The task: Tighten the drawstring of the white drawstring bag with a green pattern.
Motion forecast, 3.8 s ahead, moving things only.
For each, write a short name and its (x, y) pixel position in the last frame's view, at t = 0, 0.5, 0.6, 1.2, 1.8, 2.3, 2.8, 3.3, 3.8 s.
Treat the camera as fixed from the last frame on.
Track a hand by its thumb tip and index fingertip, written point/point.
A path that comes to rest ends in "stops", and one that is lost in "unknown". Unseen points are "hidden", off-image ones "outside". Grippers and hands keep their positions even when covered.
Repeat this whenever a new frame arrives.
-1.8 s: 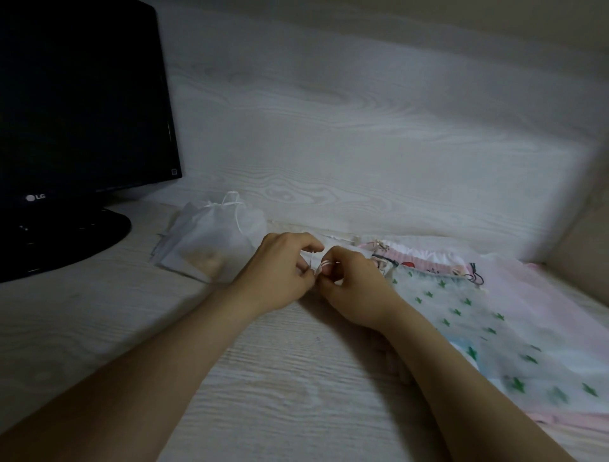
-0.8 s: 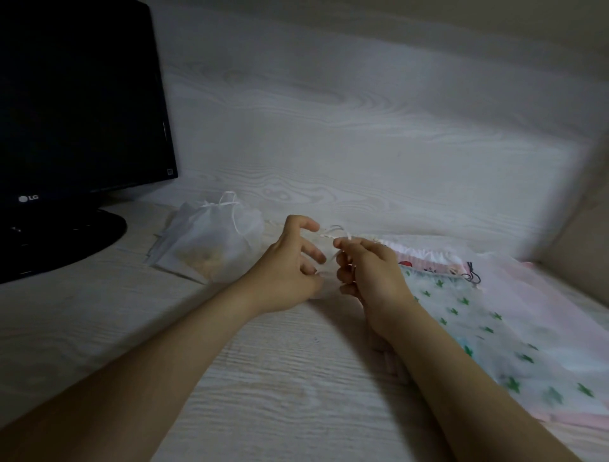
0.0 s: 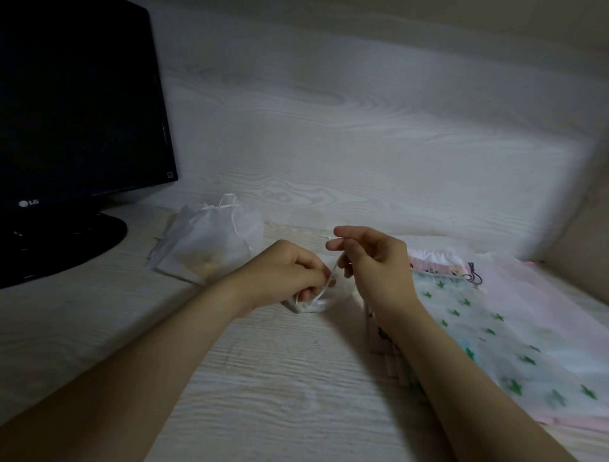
translucent white drawstring bag: (322, 289) (314, 292) (310, 294) (308, 286) (322, 272) (327, 271) (324, 267) (321, 262) (316, 261)
left hand: (320, 280)/(329, 287) (324, 273)/(319, 290) (320, 268)/(316, 287) (315, 273)/(313, 271) (311, 261)/(323, 262) (330, 258)/(326, 260) (317, 236)/(321, 280) (321, 256)/(310, 280) (306, 248)/(310, 257)
right hand: (353, 246)/(337, 234) (332, 260)/(322, 229) (323, 268)/(318, 236) (321, 267)/(314, 271) (331, 252)/(325, 267) (337, 246)/(328, 260) (330, 250)/(327, 262) (337, 257)/(326, 253) (329, 256)/(325, 265)

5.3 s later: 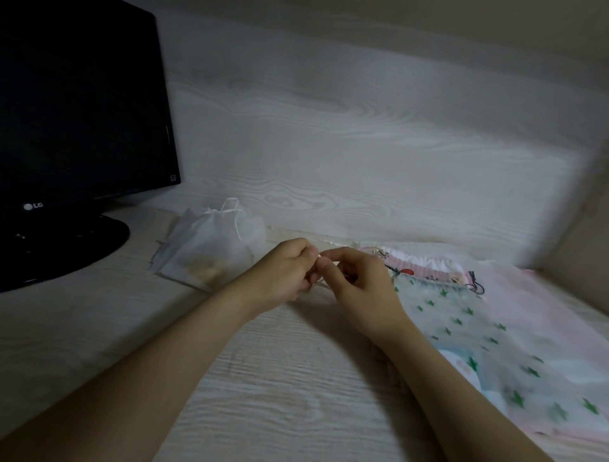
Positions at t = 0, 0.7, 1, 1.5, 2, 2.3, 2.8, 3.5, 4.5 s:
left hand: (315, 248)/(318, 268) (324, 259)/(328, 261) (325, 268)/(331, 267) (321, 272)/(325, 279) (325, 269)/(325, 277) (317, 266)/(324, 272) (324, 256)/(328, 264) (328, 279)/(334, 273) (322, 264)/(327, 255)
right hand: (325, 257)/(316, 263) (330, 258)/(331, 272) (336, 263)/(334, 270) (340, 267)/(340, 257) (367, 243)/(374, 211) (325, 270)/(322, 265) (325, 276)/(330, 260) (335, 273)/(317, 265) (334, 273)/(326, 272)

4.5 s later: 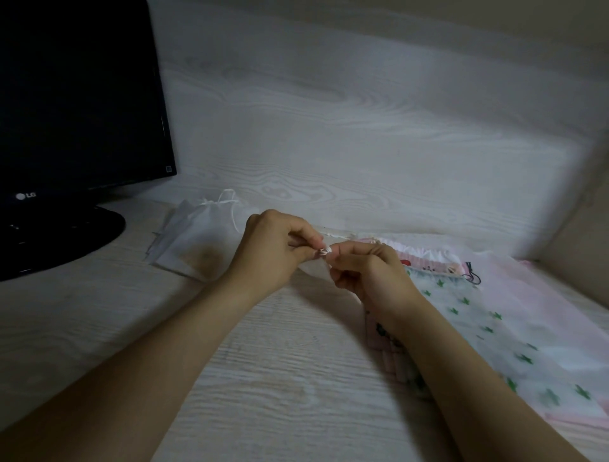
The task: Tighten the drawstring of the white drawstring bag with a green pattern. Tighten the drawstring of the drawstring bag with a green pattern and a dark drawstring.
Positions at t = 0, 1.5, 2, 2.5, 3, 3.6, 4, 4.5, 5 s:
translucent white drawstring bag: (316, 266) (325, 259) (322, 266) (326, 261) (328, 249) (311, 216) (241, 240) (193, 247) (199, 247)
left hand: (318, 254)/(323, 244) (302, 230)/(293, 255) (305, 248)/(287, 256) (295, 255)/(277, 253) (301, 251)/(299, 235) (276, 204)/(286, 212) (219, 211)/(197, 188) (264, 260)/(250, 231) (311, 277)/(326, 265)
right hand: (330, 262)/(323, 261) (341, 255)/(340, 258) (335, 253)/(330, 250) (347, 248)/(340, 252) (362, 229)/(357, 237) (351, 240)/(362, 208) (303, 262)/(289, 241) (305, 270)/(289, 257) (365, 266)/(364, 255)

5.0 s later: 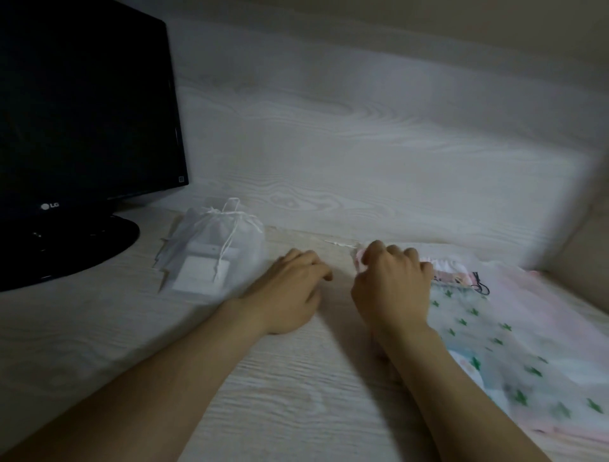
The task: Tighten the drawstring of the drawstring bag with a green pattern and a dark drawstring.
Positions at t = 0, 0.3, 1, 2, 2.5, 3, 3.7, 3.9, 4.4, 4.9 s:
green cactus-pattern drawstring bag: (483, 350) (483, 349) (338, 239) (332, 250) (329, 257) (330, 257) (332, 259) (332, 261) (339, 262) (333, 263)
left hand: (318, 286)/(333, 274) (334, 298)/(337, 287) (308, 270)/(324, 205) (307, 270)/(293, 282) (286, 243)/(301, 235) (289, 228)/(285, 237) (259, 221)/(257, 222) (256, 216)/(249, 213) (254, 210)/(254, 209) (276, 242)/(284, 244)
right hand: (371, 276)/(370, 265) (394, 287)/(400, 282) (374, 274)/(349, 260) (370, 241)/(358, 258) (368, 254)/(361, 238) (384, 244)/(373, 269) (415, 228)/(386, 234) (411, 233)/(387, 238) (418, 237)/(400, 234) (374, 237)/(364, 257)

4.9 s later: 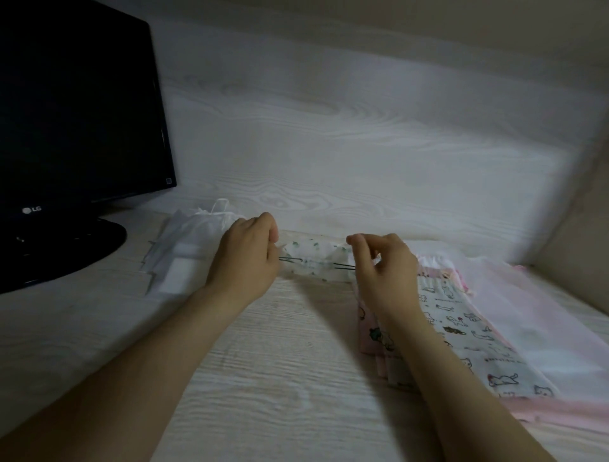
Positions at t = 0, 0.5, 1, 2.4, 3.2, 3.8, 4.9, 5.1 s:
green cactus-pattern drawstring bag: (317, 260) (319, 260) (316, 257) (327, 255) (315, 272) (316, 278) (311, 285) (311, 286)
left hand: (263, 242)/(271, 243) (272, 247)/(260, 271) (275, 250)/(265, 265) (294, 233)/(294, 206) (315, 272)/(316, 206) (312, 273)/(314, 224) (305, 248)/(309, 259) (307, 240)/(311, 251)
right hand: (360, 235)/(350, 255) (358, 259)/(371, 287) (349, 273)/(349, 280) (307, 295)/(302, 281) (313, 260)/(303, 270) (337, 240)/(330, 247) (346, 257)/(341, 253) (353, 251)/(339, 245)

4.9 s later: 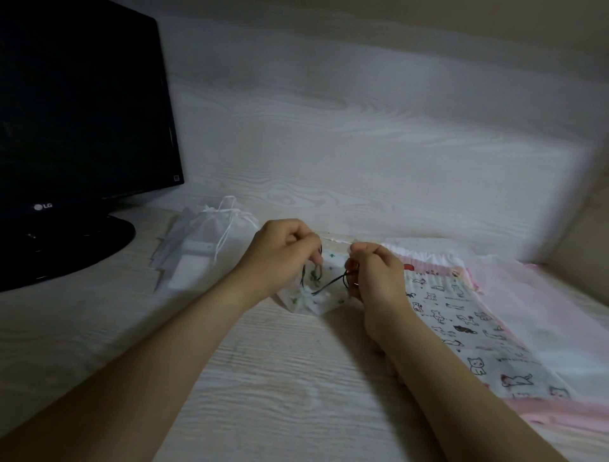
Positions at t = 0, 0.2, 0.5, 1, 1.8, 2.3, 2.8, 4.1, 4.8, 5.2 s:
green cactus-pattern drawstring bag: (319, 283) (319, 284) (316, 287) (314, 294) (306, 293) (315, 270) (308, 269) (319, 265) stops
left hand: (314, 245)/(318, 256) (316, 237)/(320, 248) (316, 240)/(327, 246) (336, 260)/(345, 268) (307, 258)/(314, 260) (305, 261)/(315, 259) (299, 221)/(303, 246) (305, 262)/(298, 273) (313, 254)/(300, 265) (308, 256)/(299, 267)
right hand: (354, 255)/(350, 250) (362, 248)/(348, 242) (352, 243)/(338, 230) (350, 241)/(336, 222) (315, 267)/(313, 270) (332, 258)/(328, 272) (333, 252)/(328, 262) (335, 258)/(334, 265) (349, 258)/(339, 264) (329, 256)/(332, 269)

